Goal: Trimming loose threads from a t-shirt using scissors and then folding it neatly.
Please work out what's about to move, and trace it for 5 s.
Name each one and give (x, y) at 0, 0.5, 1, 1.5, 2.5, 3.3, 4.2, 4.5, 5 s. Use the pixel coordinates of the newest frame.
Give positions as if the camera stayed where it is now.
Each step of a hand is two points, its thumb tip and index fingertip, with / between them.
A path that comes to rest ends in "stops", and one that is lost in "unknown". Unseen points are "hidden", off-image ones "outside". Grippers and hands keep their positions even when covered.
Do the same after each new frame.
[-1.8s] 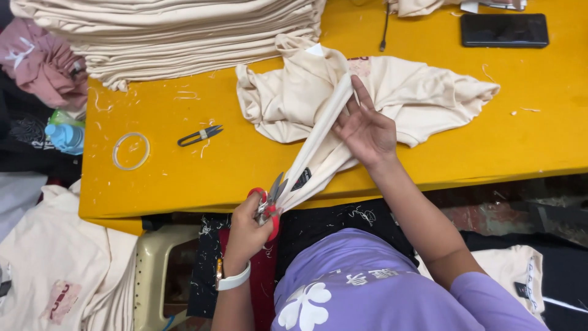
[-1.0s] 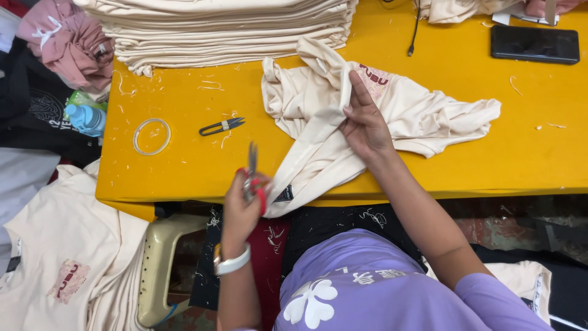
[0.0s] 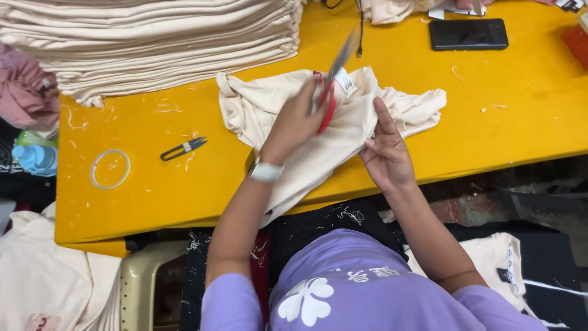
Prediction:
red-handled scissors: (328, 87) (302, 182) (323, 193) (330, 194) (336, 189) (339, 188) (342, 186) (345, 182) (345, 181)
left hand: (333, 106)/(328, 81) (321, 184)/(311, 181) (334, 208)/(323, 197) (326, 215)/(322, 201) (332, 212)/(330, 198) (332, 211)/(332, 195) (336, 210)/(334, 198) (340, 207)/(338, 193) (340, 205)/(339, 192)
right hand: (366, 142)/(376, 101) (351, 148)/(365, 109) (354, 167)/(362, 138) (356, 172)/(369, 141) (356, 174)/(370, 145) (359, 172)/(370, 145) (363, 170)/(373, 143) (359, 171)/(372, 140) (361, 168)/(375, 138)

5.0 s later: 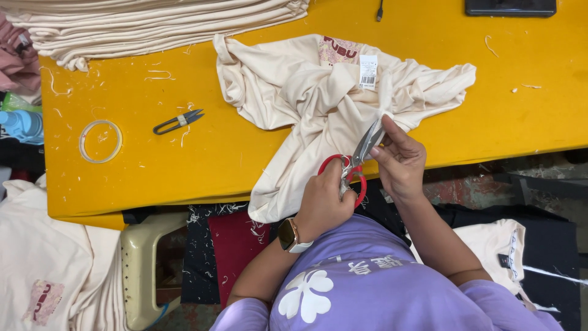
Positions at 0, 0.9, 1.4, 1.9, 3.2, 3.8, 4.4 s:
cream t-shirt: (329, 106) (329, 106) (332, 102) (332, 106) (329, 105) (328, 106) (338, 114)
red-handled scissors: (352, 165) (350, 166) (327, 153) (316, 178) (340, 165) (341, 168) (247, 66)
left hand: (345, 191)/(345, 178) (342, 190)/(341, 171) (350, 165)/(338, 150) (334, 188)/(325, 179) (340, 190)/(334, 174) (340, 190)/(342, 169) (246, 86)/(246, 71)
right hand: (371, 151)/(389, 119) (369, 152)/(392, 116) (354, 166)/(368, 136) (365, 144)/(375, 104) (358, 151)/(371, 126) (357, 150)/(370, 127) (315, 205)/(334, 165)

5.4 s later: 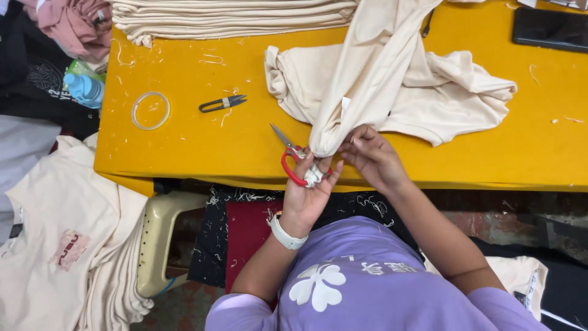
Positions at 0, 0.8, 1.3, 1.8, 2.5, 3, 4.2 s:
cream t-shirt: (377, 83) (377, 89) (373, 91) (367, 93) (368, 88) (364, 88) (377, 95)
red-handled scissors: (297, 158) (292, 179) (279, 176) (258, 182) (352, 144) (329, 154) (263, 154)
left hand: (311, 153)/(312, 146) (304, 182)/(308, 169) (287, 178)/(294, 165) (274, 190)/(278, 180) (356, 158)/(349, 141) (346, 166)/(334, 154) (285, 165)/(278, 157)
right hand: (358, 142)/(355, 141) (378, 134)/(390, 112) (386, 125)/(398, 93) (372, 106)/(382, 87) (374, 144)/(388, 110) outside (445, 66)/(493, 10)

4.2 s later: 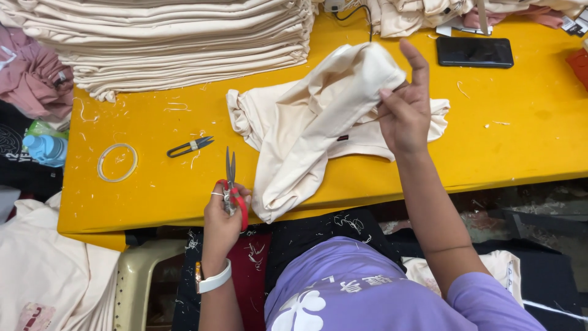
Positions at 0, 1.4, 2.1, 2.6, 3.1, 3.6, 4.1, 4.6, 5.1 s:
red-handled scissors: (231, 190) (301, 179) (310, 181) (291, 188) (303, 193) (316, 172) (320, 193) (321, 197) (327, 190)
left hand: (253, 198)/(246, 191) (320, 177)/(309, 174) (322, 179)/(315, 171) (293, 197)/(283, 180) (295, 205)/(294, 193) (319, 177)/(314, 163) (321, 212)/(315, 194) (321, 216)/(316, 197) (323, 211)/(320, 192)
right hand: (377, 94)/(404, 48) (328, 177)/(327, 153) (330, 182)/(335, 159) (331, 176)/(341, 147) (330, 177)/(340, 149) (331, 178)/(343, 150) (356, 161)/(362, 143) (350, 167)/(353, 150) (349, 170)/(358, 148)

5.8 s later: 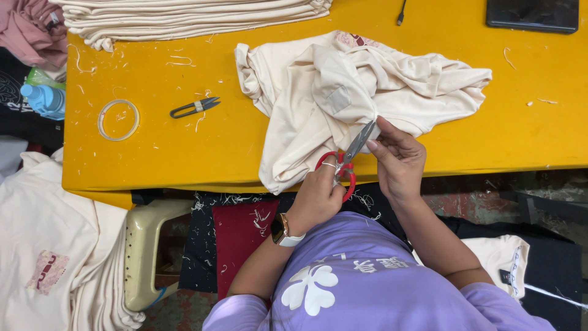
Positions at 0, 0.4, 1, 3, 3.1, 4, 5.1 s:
cream t-shirt: (344, 97) (345, 94) (344, 93) hidden hidden (379, 127) (357, 122)
red-handled scissors: (344, 164) (329, 158) (195, 140) stops
left hand: (339, 185)/(340, 162) (333, 182)/(332, 156) (201, 153)/(189, 143) unknown

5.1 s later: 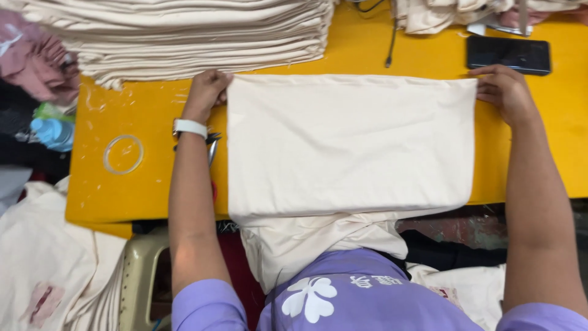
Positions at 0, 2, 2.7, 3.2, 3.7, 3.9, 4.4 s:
cream t-shirt: (349, 165) (340, 159) (347, 156) (227, 232) outside outside outside
left hand: (230, 73)/(225, 81) (185, 156)/(192, 161) (236, 110)/(239, 105) outside outside outside outside
right hand: (485, 80)/(472, 72) (509, 133)/(495, 138) (460, 99)/(454, 89) unknown

